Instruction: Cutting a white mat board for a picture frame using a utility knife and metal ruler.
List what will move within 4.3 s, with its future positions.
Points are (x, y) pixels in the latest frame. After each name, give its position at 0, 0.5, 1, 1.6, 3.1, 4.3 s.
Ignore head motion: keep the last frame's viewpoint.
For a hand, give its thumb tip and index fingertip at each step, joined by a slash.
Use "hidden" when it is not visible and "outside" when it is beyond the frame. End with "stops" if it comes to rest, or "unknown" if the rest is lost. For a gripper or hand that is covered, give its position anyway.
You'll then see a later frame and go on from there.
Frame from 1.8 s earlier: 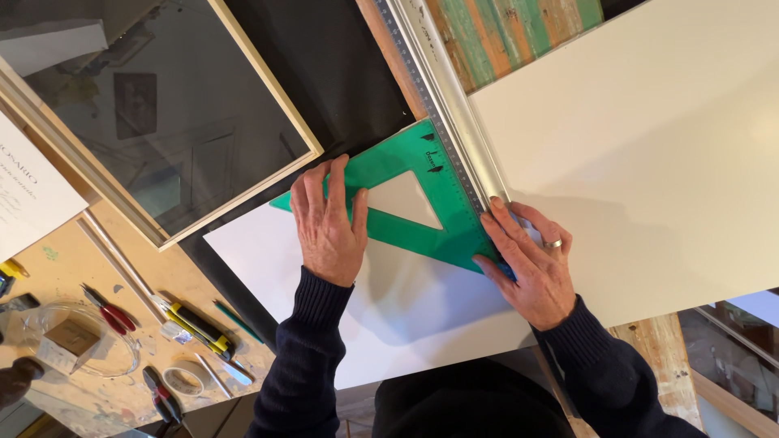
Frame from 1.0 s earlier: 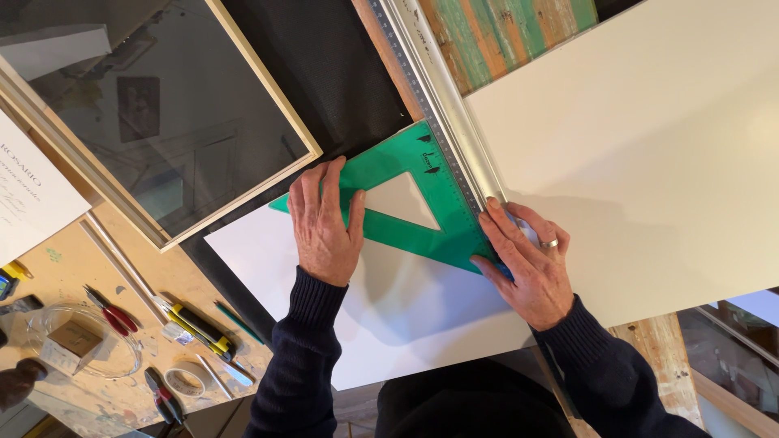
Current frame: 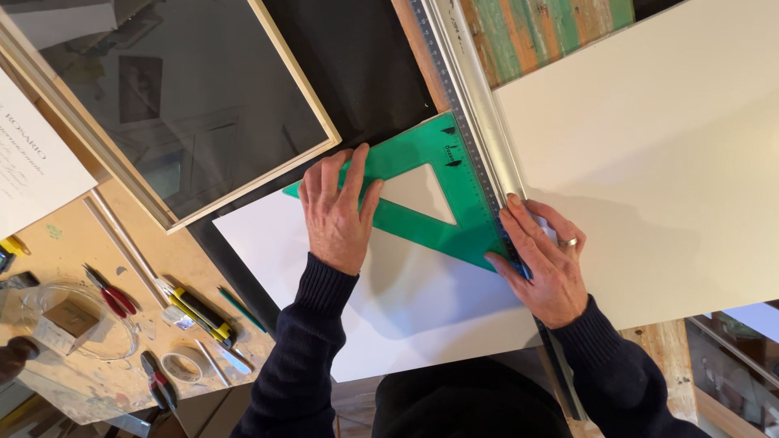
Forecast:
green triangular set square: (424, 153) (412, 158) (398, 159) (395, 170) (423, 177) (414, 315)
long metal ruler: (477, 122) (485, 123) (495, 112) (493, 120) (506, 215) (541, 305)
left hand: (379, 184)/(365, 147) (365, 193)/(345, 151) (363, 190)/(346, 150) (361, 189)/(344, 155) (380, 178)/(368, 150) (431, 373)/(424, 363)
right hand: (491, 259)/(504, 210) (487, 260)/(500, 218) (494, 257)/(504, 214) (494, 257)/(509, 219) (526, 252)/(504, 219) (538, 241)/(516, 227)

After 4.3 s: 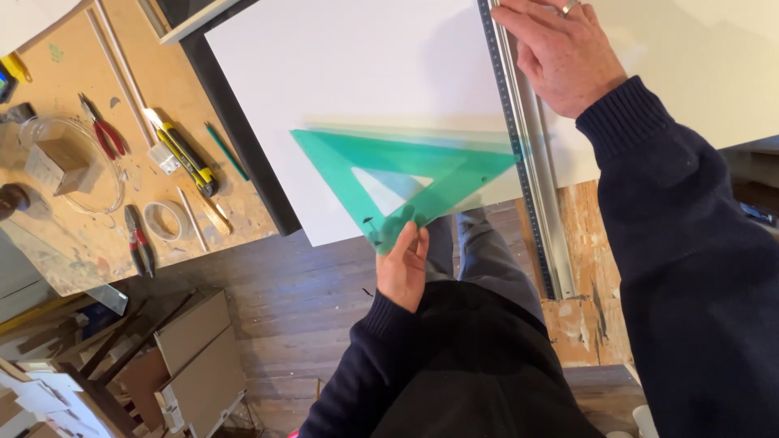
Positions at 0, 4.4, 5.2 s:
green triangular set square: (396, 164) (464, 118) (462, 115)
left hand: (407, 227)/(400, 217) (478, 208)/(490, 174) (480, 203)/(494, 169)

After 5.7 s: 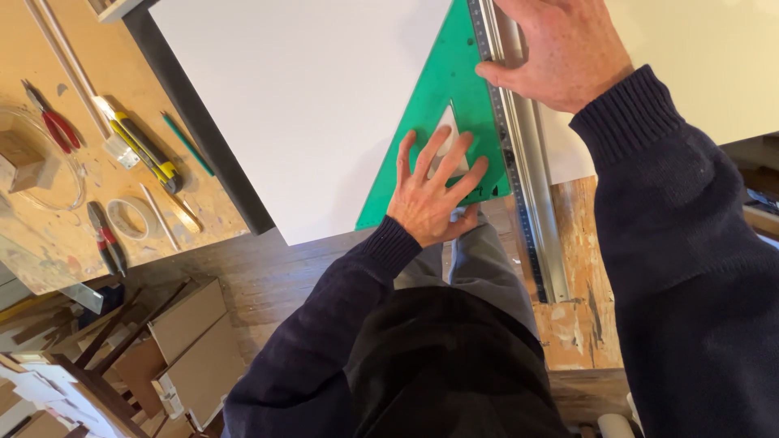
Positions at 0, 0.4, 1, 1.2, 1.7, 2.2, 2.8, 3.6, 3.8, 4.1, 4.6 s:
long metal ruler: hidden (516, 129) (509, 115) (506, 120) (495, 105) (495, 106) (493, 103) (497, 110) (492, 107) (484, 72) (494, 97)
left hand: (469, 206)/(483, 161) (472, 209)/(486, 150) (477, 199)/(485, 145) (482, 196)/(486, 145) (486, 197)/(497, 143) stops

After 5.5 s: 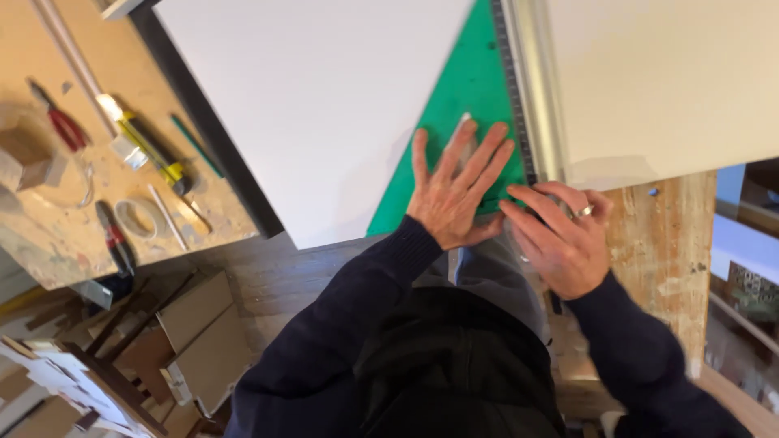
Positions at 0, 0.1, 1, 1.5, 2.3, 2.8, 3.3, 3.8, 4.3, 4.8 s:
green triangular set square: (472, 105) (471, 104) (457, 117) (462, 114) (464, 114) (463, 111) (465, 112) (467, 110) (479, 116) (483, 114)
left hand: (499, 217)/(515, 143) (499, 219)/(505, 140) (393, 239)/(389, 198) (394, 238)/(394, 196) (395, 233)/(396, 195) (398, 231)/(397, 196) (399, 234)/(405, 181) (458, 213)/(439, 136) (487, 195)/(463, 107) (486, 191)/(466, 101)
right hand: (517, 219)/(508, 200) (519, 219)/(502, 202) (516, 215)/(491, 205) (524, 215)/(496, 204) (523, 218)/(496, 203) (522, 217)/(496, 202) (521, 217)/(497, 202) (522, 219)/(501, 205) (525, 221)/(498, 201) (526, 219)/(502, 198)

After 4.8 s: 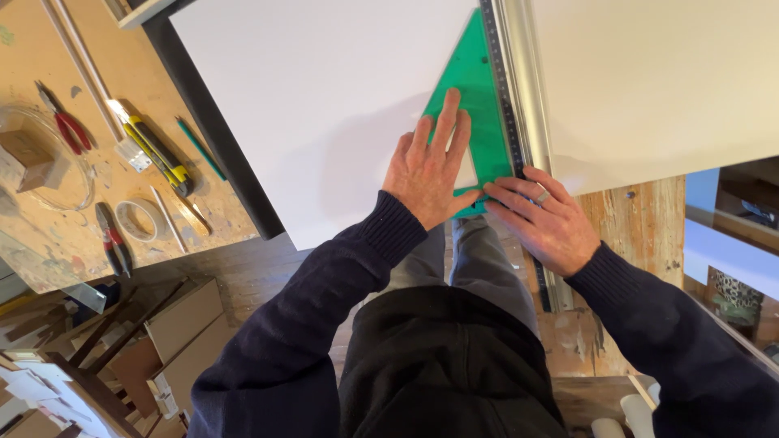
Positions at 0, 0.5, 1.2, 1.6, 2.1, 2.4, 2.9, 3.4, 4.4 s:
green triangular set square: (472, 122) (480, 121) (479, 126) (482, 128) (483, 107) (481, 105) (473, 114) (477, 102) (479, 103)
long metal ruler: (526, 119) (528, 128) (525, 126) (525, 124) (527, 121) (526, 121) (530, 120) (519, 45) (518, 38)
left hand: (476, 194)/(457, 109) (482, 193)/(462, 106) (482, 191)/(476, 93) (483, 192)/(480, 92) (486, 189)/(513, 85) (485, 189)/(513, 87) (483, 190)/(504, 87) stops
right hand: (513, 219)/(490, 200) (502, 258)/(502, 236) (522, 222)/(562, 175) (523, 222)/(558, 173) (536, 228)/(569, 200) (538, 228)/(574, 197) (545, 210)/(573, 177) (521, 119)/(519, 61) (521, 117)/(519, 46)

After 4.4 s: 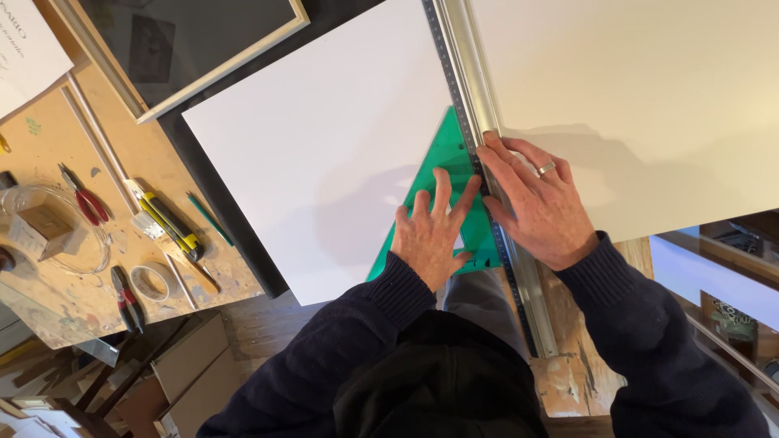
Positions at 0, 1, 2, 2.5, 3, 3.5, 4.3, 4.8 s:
green triangular set square: (455, 183) (452, 185) (455, 187) (449, 197) (442, 193) (373, 149) (386, 73) (379, 70)
long metal ruler: (483, 136) (498, 176) (499, 190) (491, 172) (482, 152) (482, 145) (456, 59) (453, 45)
left hand: (468, 259)/(474, 176) (467, 260)/(475, 178) (466, 259)/(476, 178) (445, 239)/(429, 186) (425, 220)/(404, 196) (371, 190)/(349, 163) (416, 103)/(380, 20) (409, 95)/(372, 13)
right hand: (491, 200)/(483, 148) (520, 161)/(491, 137) (493, 188)/(484, 146) (490, 191)/(478, 150) (488, 193)/(476, 149) (489, 192)/(478, 151) (480, 181)/(466, 140) (476, 181)/(465, 142)

